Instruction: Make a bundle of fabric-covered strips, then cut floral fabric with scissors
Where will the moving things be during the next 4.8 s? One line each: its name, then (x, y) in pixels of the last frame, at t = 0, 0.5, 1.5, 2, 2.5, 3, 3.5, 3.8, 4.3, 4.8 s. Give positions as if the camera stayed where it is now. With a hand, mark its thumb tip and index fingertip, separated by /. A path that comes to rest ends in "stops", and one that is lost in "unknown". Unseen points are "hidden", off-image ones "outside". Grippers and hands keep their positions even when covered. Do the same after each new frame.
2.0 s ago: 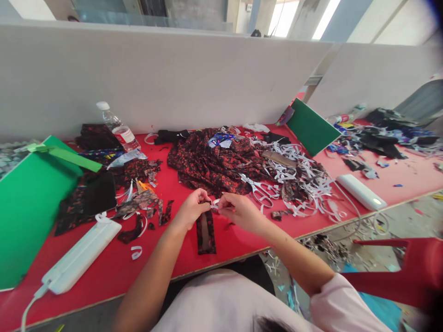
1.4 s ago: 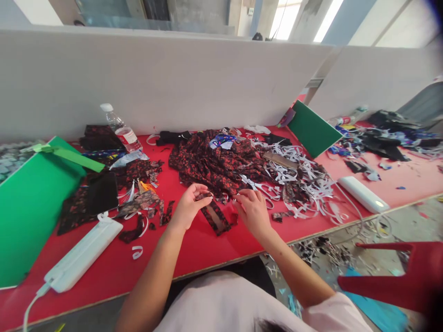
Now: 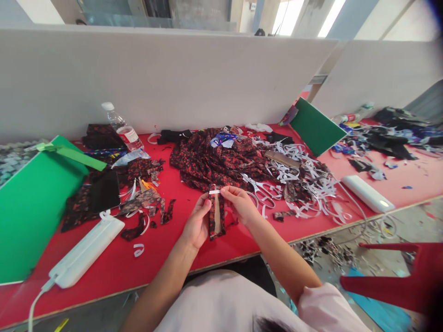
floral fabric-covered cardboard strip: (217, 214) (212, 213) (213, 214) (214, 217) (216, 217) (216, 218) (205, 201) (215, 215) (216, 218) (217, 219)
left hand: (212, 200)/(213, 194) (216, 203)/(212, 197) (218, 207)/(214, 198) (218, 206)/(215, 198) (220, 207)/(216, 198) (220, 207)/(216, 198) (214, 204)/(212, 196) (218, 204)/(213, 194) (222, 206)/(216, 197) (222, 208)/(217, 198)
right hand: (222, 190)/(222, 193) (217, 193)/(218, 197) (223, 195)/(221, 199) (224, 196)/(223, 201) (225, 196)/(223, 200) (225, 197)/(223, 201) (219, 204)/(214, 203) (224, 196)/(220, 195) (225, 195)/(222, 198) (226, 195)/(223, 199)

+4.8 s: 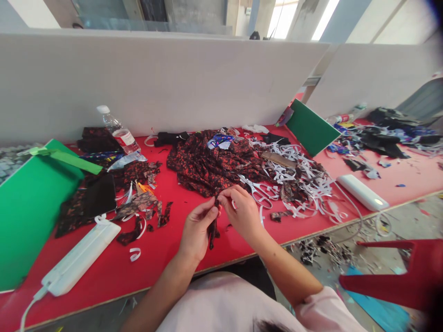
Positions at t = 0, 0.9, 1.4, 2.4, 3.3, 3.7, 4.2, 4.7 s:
floral fabric-covered cardboard strip: (213, 221) (212, 219) (213, 214) (212, 210) (218, 220) (221, 221) (220, 226) (224, 227)
left hand: (218, 210)/(214, 200) (216, 208)/(212, 198) (217, 210)/(215, 200) (219, 210)/(217, 200) (218, 209)/(216, 201) (214, 206)/(221, 202) (213, 209)/(224, 204) (217, 210)/(225, 202)
right hand: (223, 196)/(219, 201) (222, 200)/(218, 199) (223, 202)/(221, 202) (226, 201)/(224, 205) (234, 197)/(232, 200) (273, 197)/(272, 200) (254, 197)/(254, 204) (310, 224)/(314, 220)

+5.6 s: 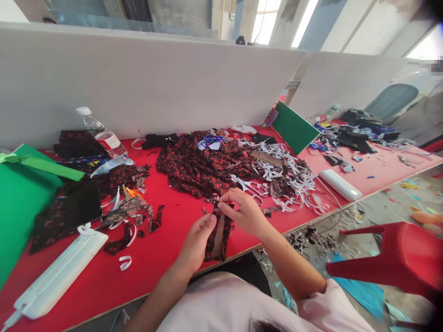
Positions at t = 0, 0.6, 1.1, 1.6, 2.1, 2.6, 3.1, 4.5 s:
floral fabric-covered cardboard strip: (219, 233) (217, 239) (216, 243) (213, 235) (213, 238) (211, 234) (210, 226) (218, 227)
left hand: (216, 215)/(225, 214) (215, 215)/(222, 213) (212, 212)/(219, 217) (207, 209)/(212, 218) (211, 208)/(214, 219) (207, 207)/(209, 217) (201, 208)/(200, 223) (197, 206)/(204, 209)
right hand: (220, 204)/(220, 207) (217, 210)/(213, 212) (216, 224)/(211, 212) (222, 213)/(216, 199) (224, 208)/(223, 210) (229, 219)/(219, 213) (226, 202)/(219, 200) (212, 212)/(207, 208)

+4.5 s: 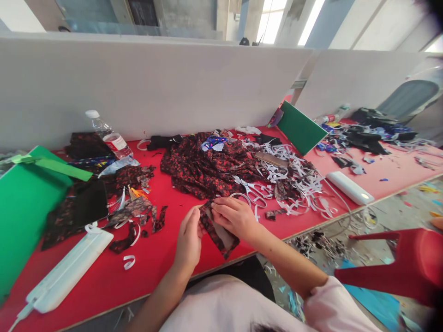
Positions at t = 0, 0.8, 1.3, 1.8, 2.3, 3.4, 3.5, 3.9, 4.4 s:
floral fabric-covered cardboard strip: (219, 230) (208, 210) (208, 209) (214, 216) (218, 228) (221, 234) (220, 233) (219, 230) (216, 212)
thin white tape roll: (239, 201) (239, 201) (239, 201) (239, 201) (239, 201) (235, 211) (232, 211) (232, 206) (234, 234)
left hand: (198, 208)/(206, 211) (203, 207)/(206, 205) (206, 211)/(206, 201) (205, 210)/(207, 206) (207, 212)/(210, 210) (219, 208)/(223, 210) (219, 208)/(222, 209) (216, 207)/(220, 208) (213, 206)/(213, 202)
right hand: (214, 214)/(209, 210) (212, 204)/(210, 205) (209, 205)/(209, 209) (208, 204)/(215, 212) (209, 211)/(209, 208) (243, 212)/(242, 216) (239, 211)/(234, 211) (228, 207)/(228, 207) (225, 215)/(226, 218)

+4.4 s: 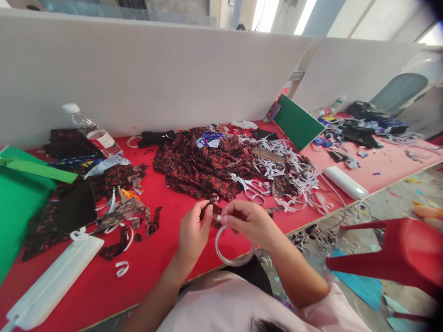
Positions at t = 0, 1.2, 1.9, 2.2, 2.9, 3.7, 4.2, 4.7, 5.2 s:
floral fabric-covered cardboard strip: (213, 215) (212, 217) (207, 215) (207, 217) (209, 220) (213, 226) (222, 231) (216, 229) (214, 228)
thin white tape roll: (234, 245) (227, 232) (240, 220) (238, 222) (239, 224) (239, 229) (240, 227) (239, 227) (240, 218)
left hand: (210, 209)/(210, 203) (210, 213)/(210, 206) (184, 205)/(188, 202) (185, 206)/(189, 203) (182, 200)/(187, 203) (202, 209)/(202, 199) (221, 219)/(229, 215) (221, 221)/(225, 219) (216, 222)/(219, 224)
right hand: (223, 220)/(225, 222) (218, 216)/(214, 214) (237, 214)/(237, 218) (235, 213)/(236, 218) (238, 220)/(232, 224) (238, 224)/(234, 229) (237, 226)/(233, 231) (237, 222)/(231, 218) (237, 214)/(234, 216)

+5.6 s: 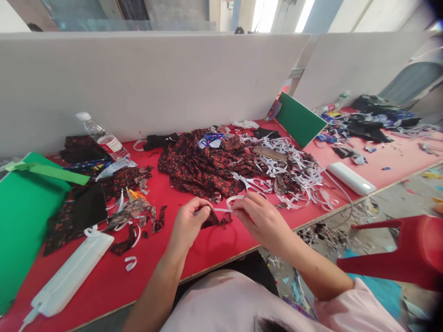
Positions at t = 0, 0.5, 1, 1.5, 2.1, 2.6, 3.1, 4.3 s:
floral fabric-covered cardboard strip: (211, 217) (208, 213) (216, 222) (216, 225) (211, 209) (210, 208) (208, 208) (211, 205)
thin white tape roll: (237, 205) (243, 219) (219, 238) (218, 238) (226, 230) (224, 225) (224, 223) (241, 210)
left hand: (204, 206)/(205, 207) (193, 198)/(192, 196) (204, 202)/(205, 198) (203, 212)/(207, 206) (207, 209)/(208, 204) (206, 207)/(209, 204) (203, 205)/(205, 207) (190, 204)/(192, 204)
right hand: (242, 209)/(237, 213) (245, 209)/(247, 214) (219, 211)/(221, 219) (217, 211)/(219, 218) (213, 207)/(219, 213) (213, 205)/(219, 213) (215, 209)/(215, 214) (236, 206)/(238, 211)

